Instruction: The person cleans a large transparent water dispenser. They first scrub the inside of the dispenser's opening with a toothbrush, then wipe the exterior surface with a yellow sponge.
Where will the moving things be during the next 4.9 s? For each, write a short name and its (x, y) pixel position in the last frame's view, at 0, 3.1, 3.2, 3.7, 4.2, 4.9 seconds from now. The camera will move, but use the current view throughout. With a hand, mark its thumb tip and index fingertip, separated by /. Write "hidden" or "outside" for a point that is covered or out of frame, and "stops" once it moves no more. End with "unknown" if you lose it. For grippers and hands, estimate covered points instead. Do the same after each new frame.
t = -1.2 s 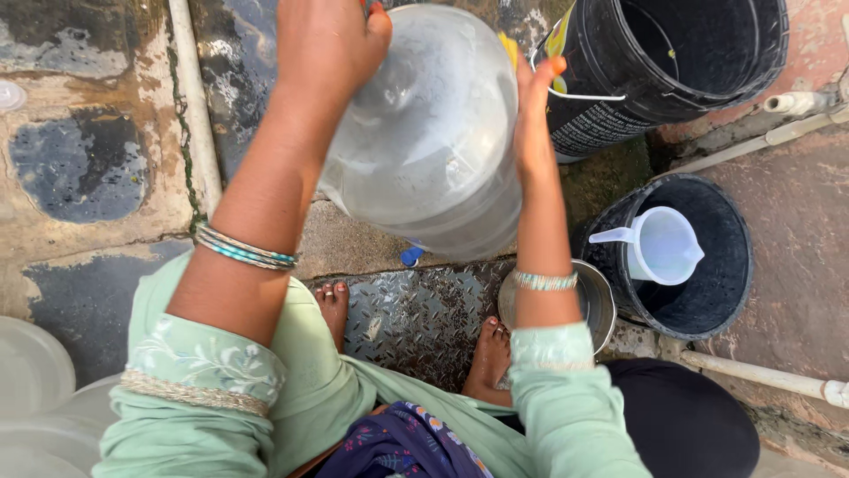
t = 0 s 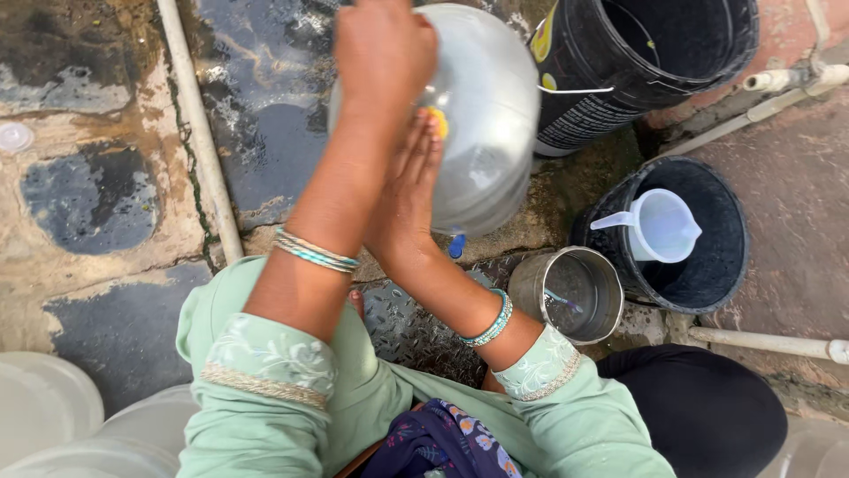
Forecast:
large transparent water dispenser jug: (444, 119) (441, 158) (438, 163) (432, 162) (441, 158) (464, 165)
yellow sponge: (436, 123) (523, 105) (487, 98) (478, 141) (518, 142) (511, 69)
left hand: (413, 12)/(397, 12) (419, 59)/(395, 60) (427, 58)/(403, 57) (418, 64)/(407, 50) (421, 58)/(407, 49) (496, 100)/(481, 76)
right hand: (367, 173)/(406, 111) (547, 140)/(522, 112) (506, 130)/(477, 110) (453, 215)/(467, 151) (492, 194)/(519, 150) (509, 91)/(513, 62)

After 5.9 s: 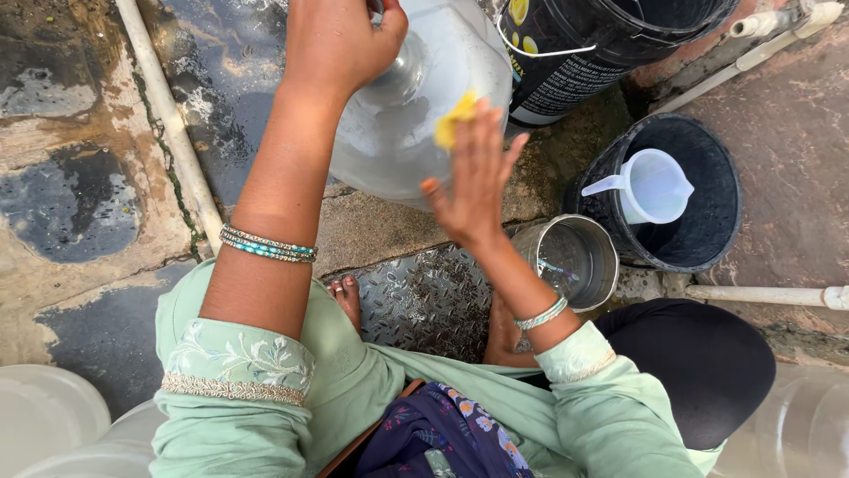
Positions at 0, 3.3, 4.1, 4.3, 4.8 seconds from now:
large transparent water dispenser jug: hidden (403, 101) (380, 95) stops
yellow sponge: (458, 121) (417, 133) (335, 121) (305, 93) (313, 143)
right hand: (430, 183)/(465, 124) (376, 193)/(414, 127) (317, 203)/(343, 133) (271, 176)/(302, 91) (317, 201)/(311, 145)

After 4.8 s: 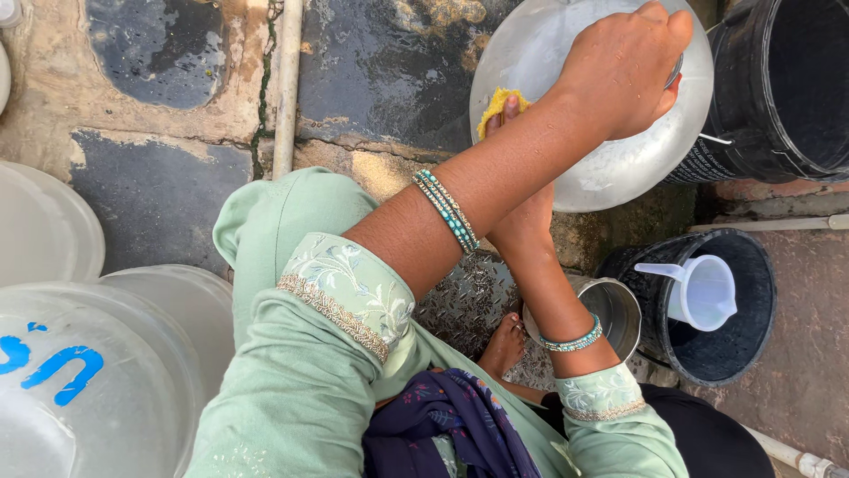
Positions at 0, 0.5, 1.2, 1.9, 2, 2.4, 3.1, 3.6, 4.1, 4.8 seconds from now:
large transparent water dispenser jug: (590, 100) (590, 99) (611, 110) (643, 124) (646, 125) (654, 131) (662, 129) (607, 153) (565, 138) (517, 125)
yellow sponge: (500, 110) (552, 126) (626, 148) (575, 183) (599, 177) (666, 146) (550, 225) (571, 224) (622, 129) (524, 279)
left hand: (671, 76)/(659, 44) (672, 76)/(657, 49) (671, 88)/(659, 53) (663, 88)/(648, 58) (663, 91)/(648, 62) (662, 95)/(655, 66) (647, 88)/(651, 61) (627, 33)/(597, 7) outside outside
right hand: (467, 167)/(498, 111) (497, 201)/(537, 143) (606, 203)/(639, 153) (566, 234)/(592, 189) (589, 229)/(619, 182) (705, 194)/(691, 154) (622, 227)/(578, 210) (622, 214)/(581, 207) (648, 187)/(647, 148) (616, 216)/(557, 209)

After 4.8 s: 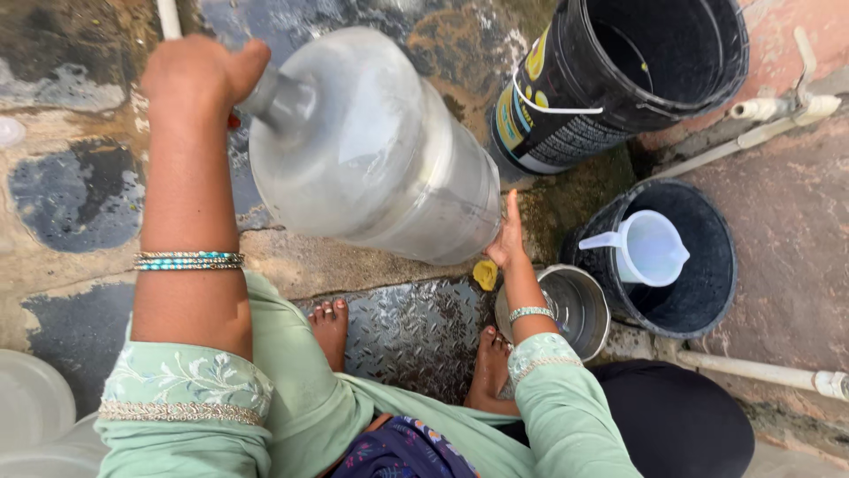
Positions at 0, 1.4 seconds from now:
large transparent water dispenser jug: (374, 149) (533, 177)
left hand: (255, 49)/(210, 71) (293, 97)/(295, 123)
right hand: (518, 194)/(470, 205) (765, 208)/(712, 209)

